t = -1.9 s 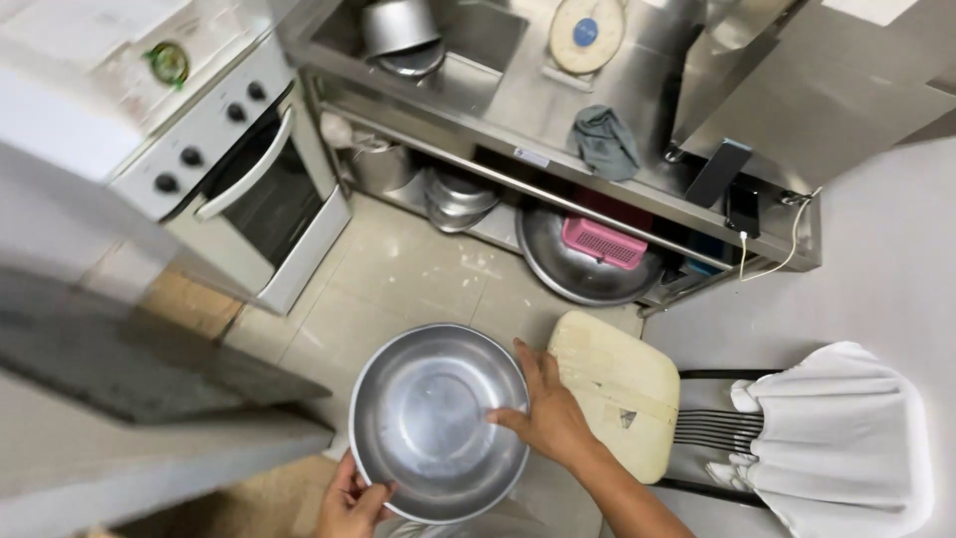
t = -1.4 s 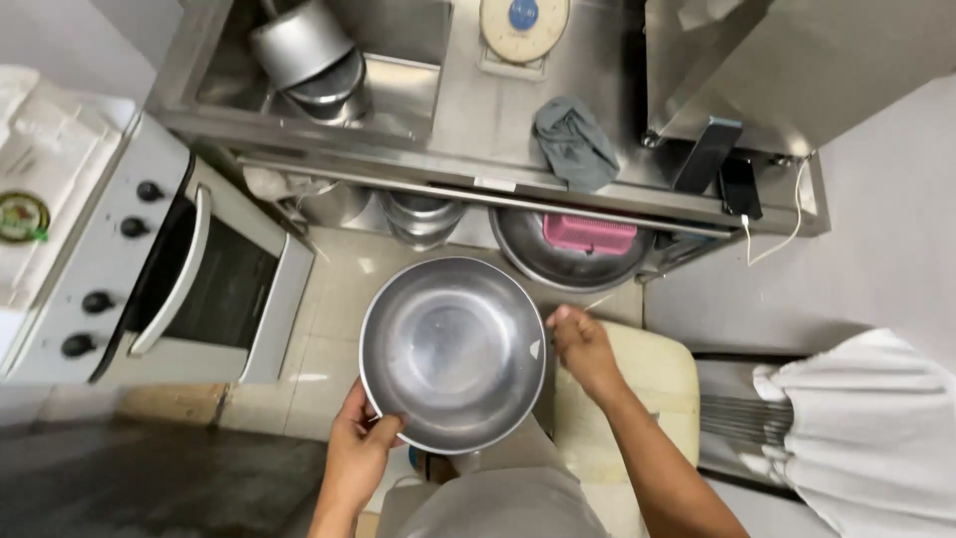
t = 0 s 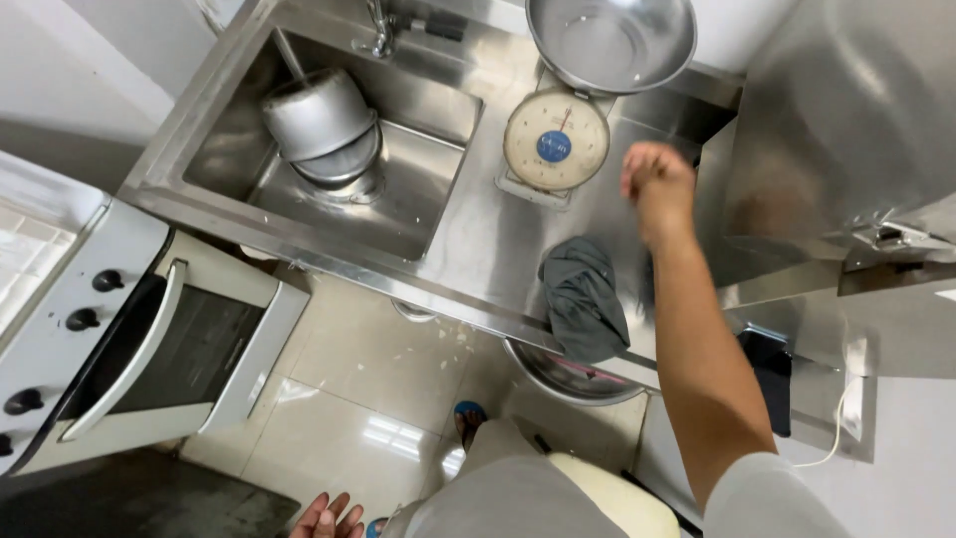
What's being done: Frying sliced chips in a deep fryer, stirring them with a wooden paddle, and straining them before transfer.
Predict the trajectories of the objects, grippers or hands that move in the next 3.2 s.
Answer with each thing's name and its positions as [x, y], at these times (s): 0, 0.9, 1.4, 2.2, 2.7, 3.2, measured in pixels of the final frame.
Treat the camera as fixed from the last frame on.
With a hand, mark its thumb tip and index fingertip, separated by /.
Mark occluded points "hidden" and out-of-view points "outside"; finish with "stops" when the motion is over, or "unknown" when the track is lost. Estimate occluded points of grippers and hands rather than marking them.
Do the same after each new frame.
grey cloth: [584, 299] [506, 254] outside outside outside outside
right hand: [638, 159]/[637, 158] [467, 312]/[484, 270] unknown

